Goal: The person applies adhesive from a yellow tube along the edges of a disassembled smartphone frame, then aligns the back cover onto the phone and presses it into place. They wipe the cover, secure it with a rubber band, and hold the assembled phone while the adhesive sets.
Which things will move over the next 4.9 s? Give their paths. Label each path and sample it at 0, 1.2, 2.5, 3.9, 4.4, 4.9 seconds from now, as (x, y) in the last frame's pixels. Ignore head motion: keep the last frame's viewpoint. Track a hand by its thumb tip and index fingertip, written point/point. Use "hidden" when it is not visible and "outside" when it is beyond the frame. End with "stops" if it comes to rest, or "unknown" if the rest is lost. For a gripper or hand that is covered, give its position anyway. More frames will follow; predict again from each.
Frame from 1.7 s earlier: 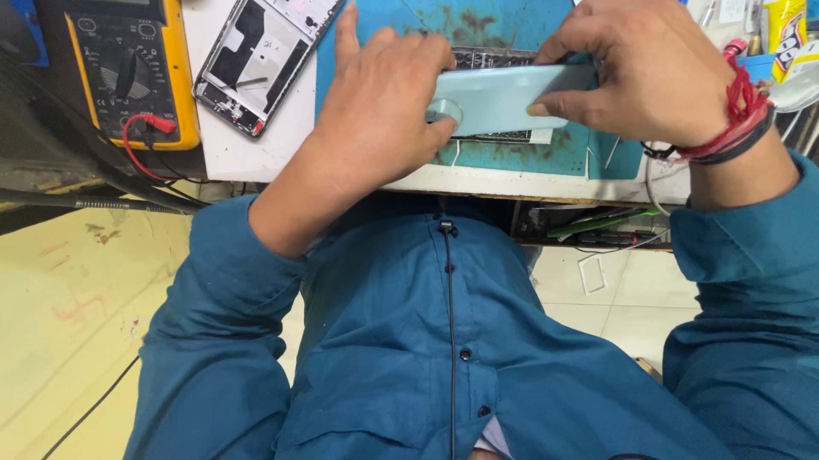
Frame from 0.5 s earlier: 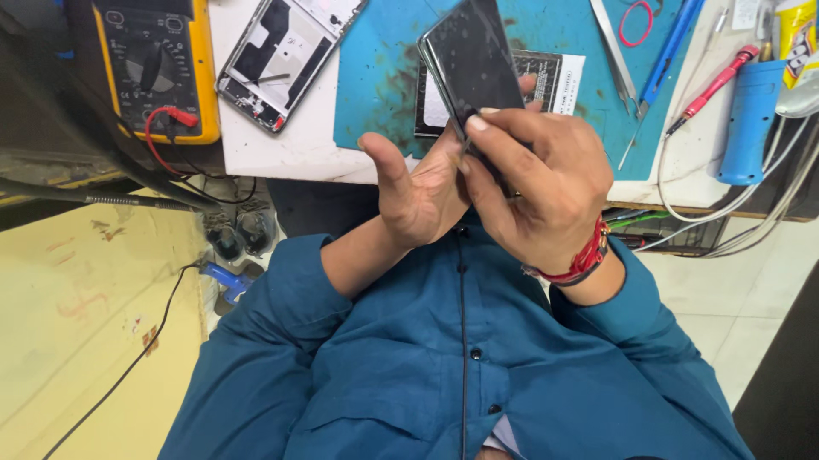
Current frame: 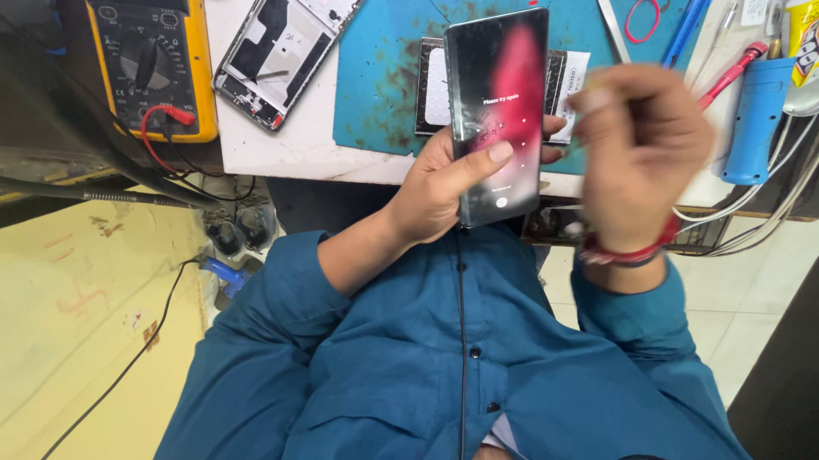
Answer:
smartphone display panel: (499, 118) (510, 91) (515, 70) (509, 66) stops
yellow adhesive tube: (804, 41) (804, 41) hidden hidden hidden (740, 95)
left hand: (501, 151)/(533, 123) (492, 133)/outside (483, 134)/outside (445, 137)/(387, 25) (402, 135)/(345, 71) (405, 201)/(389, 138)
right hand: (600, 97)/(601, 96) (593, 112)/(622, 86) (647, 58)/(649, 44) unknown

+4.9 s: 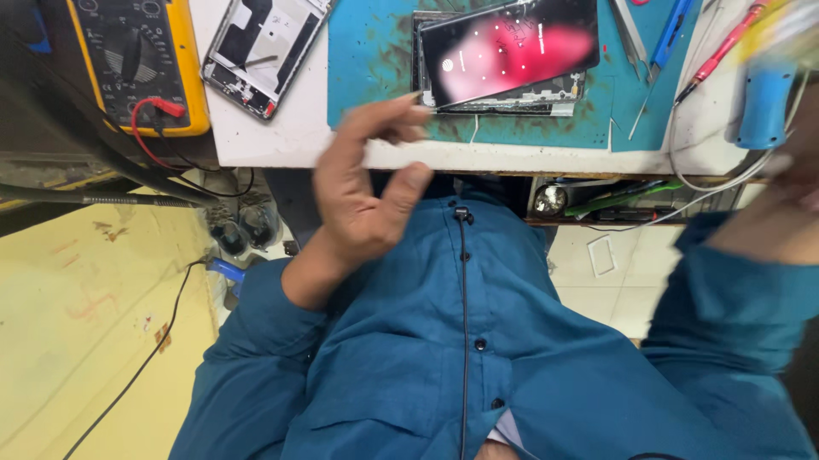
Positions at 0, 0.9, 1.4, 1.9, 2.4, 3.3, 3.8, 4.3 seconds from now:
light blue smartphone body: (522, 96) (522, 96) (522, 96) (446, 81) (446, 81) (445, 80) (443, 80) (439, 71)
yellow adhesive tube: (781, 32) (425, 134) outside outside outside outside outside (392, 0)
small black tube cap: hidden (370, 167) (358, 34) (378, 31) (379, 33) stops
left hand: (418, 168)/(398, 99) (365, 170)/(399, 145) (403, 61)/(356, 45) (411, 74)/(363, 41) (409, 74)/(364, 46) (405, 81)/(362, 51) (404, 80)/(363, 52) (403, 82)/(360, 61)
right hand: (707, 72)/(717, 40) (453, 179)/(442, 163) (492, 14)/outside outside outside (438, 4)/outside (442, 18)/(444, 5) (442, 46)/(443, 32)

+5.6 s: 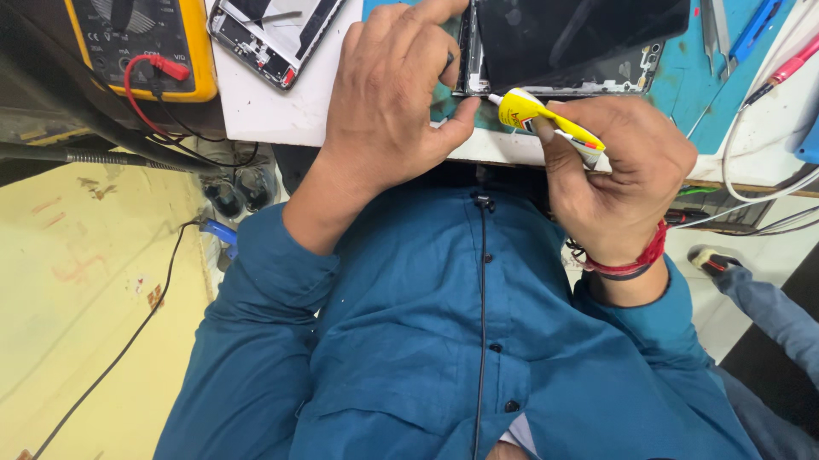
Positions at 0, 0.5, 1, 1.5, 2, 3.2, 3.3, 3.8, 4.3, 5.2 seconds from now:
smartphone display panel: (578, 28) (577, 28) (573, 38) (575, 41) (575, 40) (556, 51) stops
light blue smartphone body: (578, 79) (580, 80) (584, 87) (589, 87) (588, 87) (603, 83) stops
yellow adhesive tube: (548, 120) (577, 128) (585, 143) (565, 134) (635, 121) (724, 125) (717, 122) (714, 112) (711, 116) (684, 130)
small black tube cap: hidden (450, 50) (451, 54) (452, 59) (453, 57) (448, 99) (445, 102) stops
left hand: (460, 106)/(434, 86) (464, 101)/(440, 75) (470, 109)/(442, 80) (474, 111)/(443, 86) (474, 110)/(442, 87) (489, 128)/(455, 109) (489, 129)/(455, 112) (492, 131)/(457, 111) (492, 132)/(454, 114) (490, 132)/(453, 118)
right hand: (548, 119)/(557, 110) (579, 129)/(586, 119) (581, 140)/(594, 135) (560, 133)/(578, 122) (638, 127)/(650, 113) (717, 132)/(743, 119) (713, 127)/(734, 119) (712, 114)/(731, 107) (706, 118)/(728, 113) (677, 129)/(699, 125)

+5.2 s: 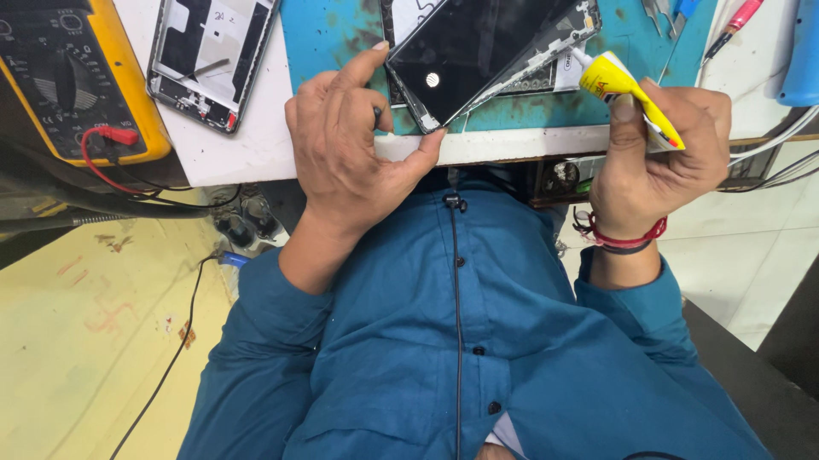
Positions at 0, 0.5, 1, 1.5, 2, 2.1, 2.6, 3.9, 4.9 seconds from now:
yellow adhesive tube: (627, 93) (595, 106) (568, 119) (586, 107) (534, 140) (531, 142) (541, 139) (625, 81) (584, 106)
right hand: (620, 94)/(640, 85) (605, 124)/(605, 101) (592, 125)/(591, 112) (587, 119)/(590, 106) (547, 151)/(543, 132) (537, 151)/(538, 137) (548, 140)/(550, 131) (631, 78)/(644, 70) (578, 104)/(594, 99)

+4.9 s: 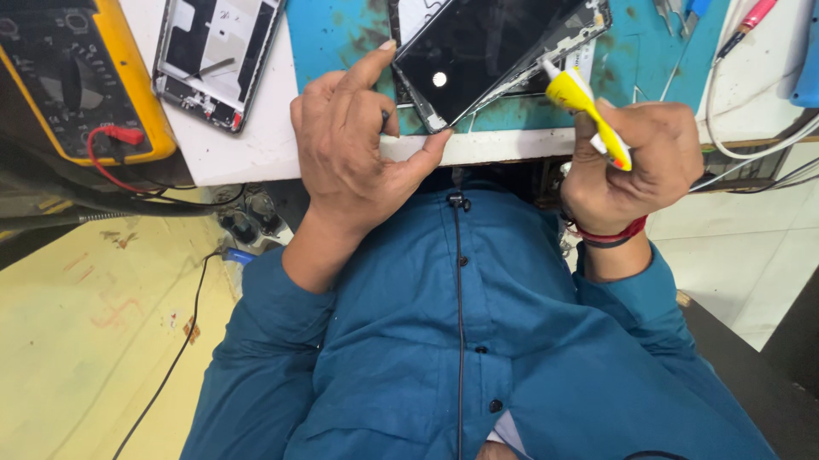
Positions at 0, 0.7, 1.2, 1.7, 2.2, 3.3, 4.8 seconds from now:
smartphone display panel: (493, 40) (491, 44) (498, 48) (505, 45) (508, 47) (484, 43) (479, 35)
light blue smartphone body: (534, 63) (532, 66) (521, 82) hidden hidden outside outside
yellow adhesive tube: (587, 112) (519, 157) (535, 159) (672, 32) (682, 40) outside outside
small black tube cap: (385, 116) (384, 117) (384, 117) (385, 119) (384, 117) (371, 94) (368, 93)
left hand: (438, 132)/(387, 128) (437, 134)/(386, 129) (436, 135)/(385, 131) (437, 136)/(387, 132) (440, 136)/(387, 129) (433, 113)/(368, 87) (432, 110)/(367, 88)
right hand: (582, 110)/(597, 106) (518, 160)/(526, 150) (534, 156)/(550, 146) (707, 29)/(659, 33) (715, 41)/(667, 40) outside outside

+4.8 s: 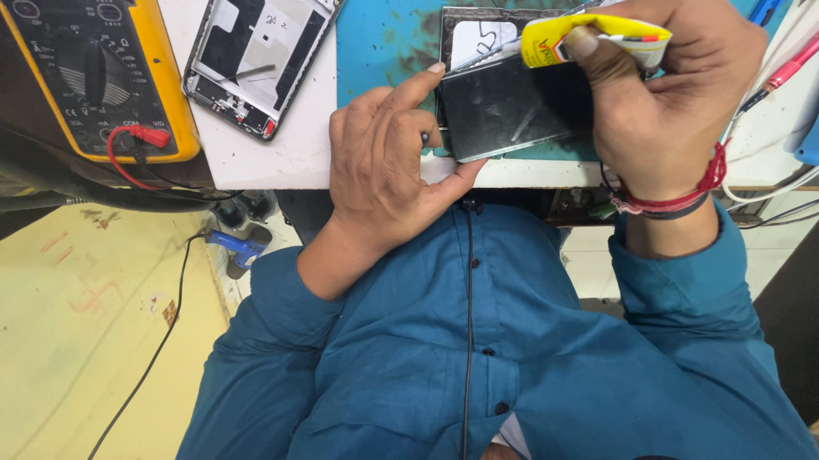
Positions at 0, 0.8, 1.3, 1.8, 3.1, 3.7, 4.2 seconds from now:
light blue smartphone body: (509, 54) (539, 43) (541, 49) (540, 52) (531, 54) (509, 63) (531, 55)
yellow adhesive tube: (591, 41) (671, 16) (685, 25) (700, 35) (650, 53) (578, 76) (723, 50)
right hand: (588, 53)/(593, 41) (720, 23)/(729, 14) (742, 36)/(747, 30) (739, 38)/(737, 28) (642, 69)/(656, 55) (574, 78)/(591, 71) (699, 39)/(707, 33)

